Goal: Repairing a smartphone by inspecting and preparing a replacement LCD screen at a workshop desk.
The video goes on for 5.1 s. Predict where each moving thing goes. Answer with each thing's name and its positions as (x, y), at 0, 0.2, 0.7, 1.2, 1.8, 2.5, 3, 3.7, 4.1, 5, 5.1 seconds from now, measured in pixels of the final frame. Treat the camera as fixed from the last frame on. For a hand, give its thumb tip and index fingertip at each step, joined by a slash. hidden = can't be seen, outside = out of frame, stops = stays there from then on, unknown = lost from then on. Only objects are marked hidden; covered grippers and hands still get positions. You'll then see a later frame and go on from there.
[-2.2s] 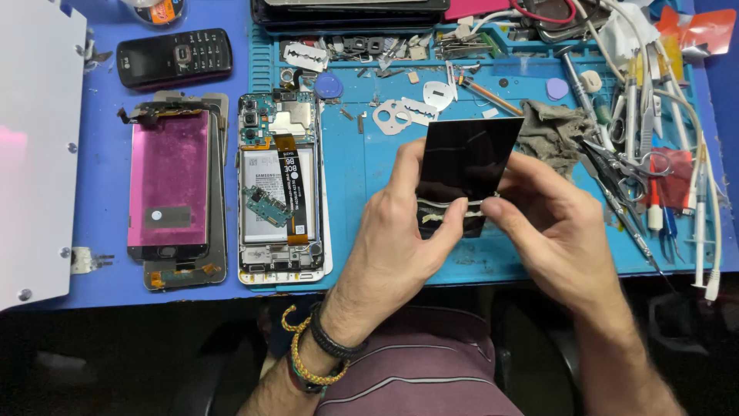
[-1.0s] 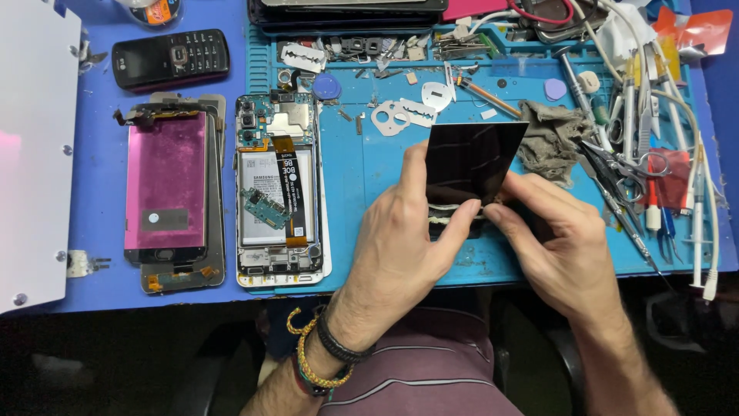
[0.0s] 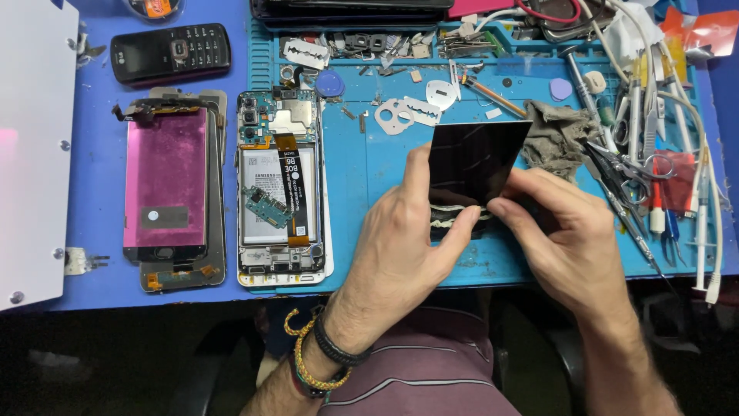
black LCD screen panel: (470, 177) (467, 177) (469, 180) (469, 179) (463, 181) (513, 176) (510, 176) stops
whitish strip of adhesive residue: (451, 216) (444, 214) (454, 219) (450, 216) (439, 227) (484, 221) (486, 223) (501, 219) stops
left hand: (471, 216)/(443, 146) (470, 205)/(443, 148) (470, 220)/(440, 145) (464, 217)/(440, 147) (405, 210)/(412, 177) (457, 205)/(466, 180) (463, 210)/(471, 185) (458, 210)/(468, 185) (456, 225)/(468, 186) (454, 216)/(468, 185) (455, 206)/(466, 186)
right hand: (496, 211)/(496, 180) (491, 220)/(492, 176) (495, 217)/(495, 186) (497, 222)/(505, 175) (447, 215)/(494, 125) (492, 204)/(562, 115) (501, 205)/(545, 127) (475, 220)/(531, 150) (473, 214)/(529, 149) (470, 218)/(523, 151) (470, 223)/(524, 153)

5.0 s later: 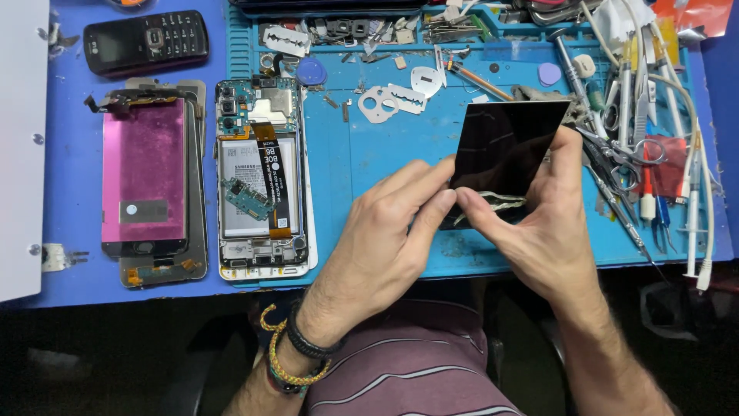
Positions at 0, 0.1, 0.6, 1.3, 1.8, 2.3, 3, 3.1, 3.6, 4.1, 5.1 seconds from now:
left hand: (447, 199)/(461, 168) (447, 190)/(459, 169) (445, 207)/(461, 169) (452, 203)/(467, 163) (457, 197)/(461, 168) (464, 198)/(464, 169) (468, 211)/(466, 161) (468, 212)/(466, 158) (469, 204)/(458, 157) (469, 198)/(457, 164) (478, 204)/(456, 150)
right hand: (464, 203)/(517, 133) (464, 208)/(518, 135) (467, 199)/(518, 135) (476, 199)/(522, 132) (479, 214)/(520, 144) (481, 209)/(520, 141) (490, 200)/(526, 145) (486, 206)/(524, 142) (490, 217)/(517, 145) (489, 214)/(514, 148) (497, 224)/(512, 151)

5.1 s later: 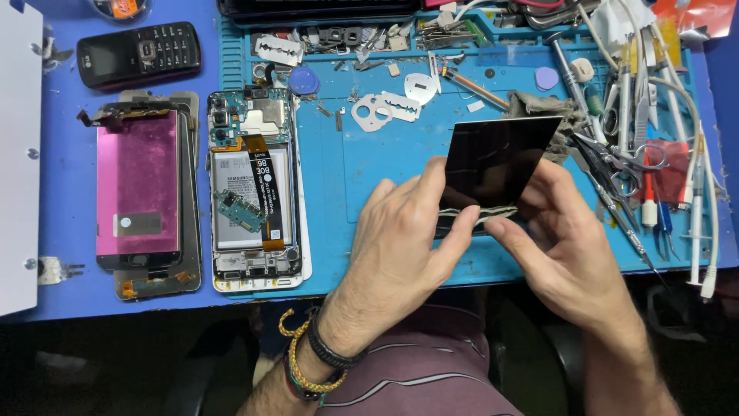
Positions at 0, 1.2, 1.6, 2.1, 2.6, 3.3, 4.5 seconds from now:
whitish strip of adhesive residue: (485, 215) (489, 221) (489, 223) (493, 221) (468, 223) (474, 221) (475, 223)
left hand: (472, 214)/(449, 160) (481, 213)/(466, 161) (485, 211)/(463, 148) (485, 213)/(466, 149) (488, 217)/(463, 144) (494, 215)/(462, 133) (442, 216)/(441, 181)
right hand: (493, 233)/(508, 159) (501, 214)/(522, 182) (497, 224)/(513, 179) (513, 218)/(522, 185) (516, 211)/(521, 191) (518, 217)/(515, 187) (517, 219)/(519, 195)

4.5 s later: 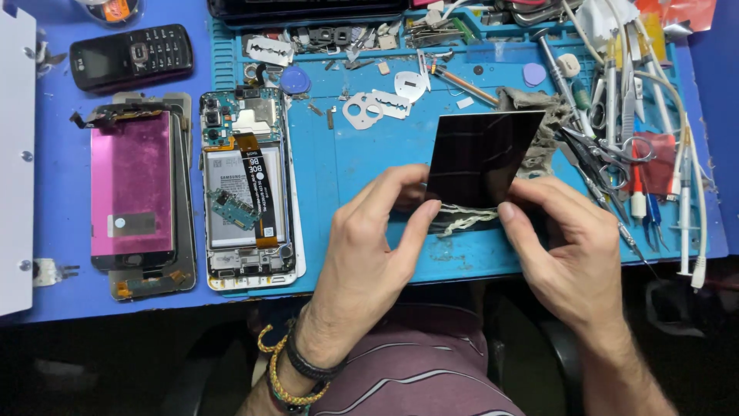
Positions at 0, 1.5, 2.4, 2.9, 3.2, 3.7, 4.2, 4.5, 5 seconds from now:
whitish strip of adhesive residue: (465, 218) (471, 216) (467, 216) (475, 219) (469, 217) (472, 218) (469, 217) (456, 225) (455, 232)
left hand: (433, 211)/(431, 176) (417, 218)/(430, 180) (419, 219)/(431, 185) (418, 225)/(433, 177) (416, 226)/(436, 179) (419, 219)/(430, 172) (425, 209)/(432, 179) (431, 219)/(435, 174) (444, 210)/(434, 182)
right hand: (507, 214)/(508, 190) (445, 221)/(500, 142) (442, 224)/(498, 143) (449, 221)/(488, 148) (439, 223)/(487, 148) (448, 222)/(486, 149) (447, 228)/(485, 151) (473, 212)/(493, 154) (464, 227)/(489, 157)

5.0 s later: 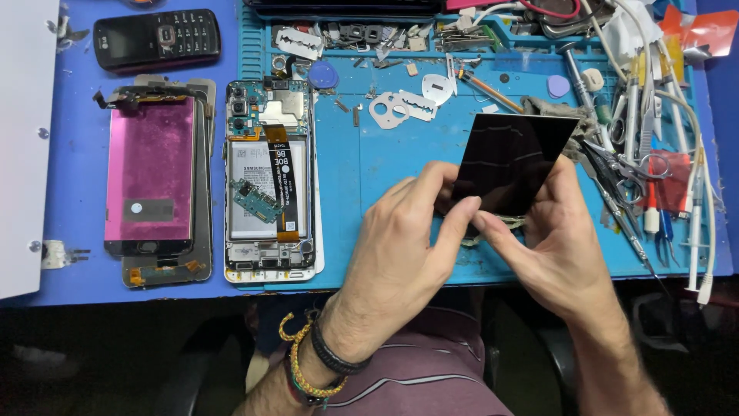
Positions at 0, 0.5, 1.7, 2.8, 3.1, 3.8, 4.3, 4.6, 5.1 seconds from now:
black LCD screen panel: (506, 172) (506, 174) (506, 174) (487, 164) (485, 165) (490, 164) stops
whitish strip of adhesive residue: (476, 232) (480, 230) (496, 223) (483, 213) (481, 213) (494, 218) (497, 223) (508, 210) (520, 220)
left hand: (469, 209)/(460, 181) (467, 224)/(469, 175) (472, 215)/(464, 180) (448, 202)/(453, 173) (446, 200)/(453, 172) (450, 200)/(455, 170) (451, 200)/(458, 170) (452, 201)/(461, 170) (459, 200)/(466, 173)
right hand: (482, 228)/(512, 159) (487, 219)/(515, 163) (479, 238)/(512, 166) (454, 223)/(536, 141) (496, 224)/(525, 150) (511, 214)/(521, 157) (509, 214)/(517, 163) (483, 225)/(519, 154) (545, 212)/(523, 178)

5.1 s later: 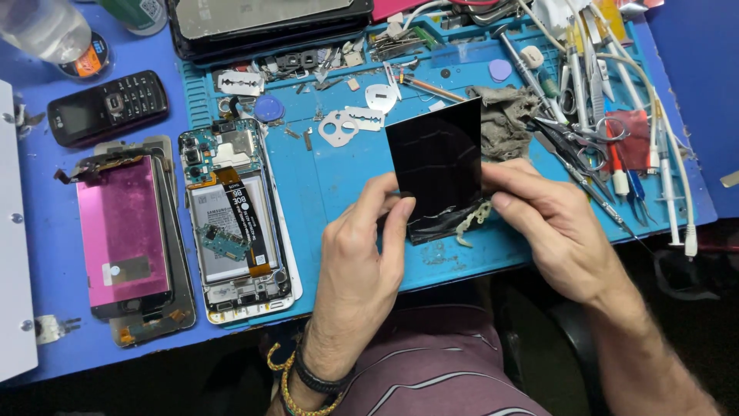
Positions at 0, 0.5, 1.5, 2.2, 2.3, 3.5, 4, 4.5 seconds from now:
black LCD screen panel: (439, 171) (436, 171) (438, 188) (439, 187) (439, 188) (367, 150) (341, 146) (346, 150)
whitish strip of adhesive residue: (473, 218) (475, 212) (514, 188) (491, 181) (491, 181) (544, 152) (448, 149) (428, 138)
left hand: (409, 210)/(410, 184) (408, 211)/(409, 185) (404, 219)/(410, 191) (405, 218)/(409, 193) (406, 219)/(410, 193) (355, 206)/(352, 187) (330, 202)/(332, 182) (335, 203)/(336, 183)
right hand: (500, 205)/(474, 177) (459, 232)/(466, 167) (520, 188)/(528, 120) (502, 196)/(510, 176) (499, 202)/(500, 188) (546, 212)/(557, 175) (423, 160)/(446, 142) (435, 152)/(425, 125)

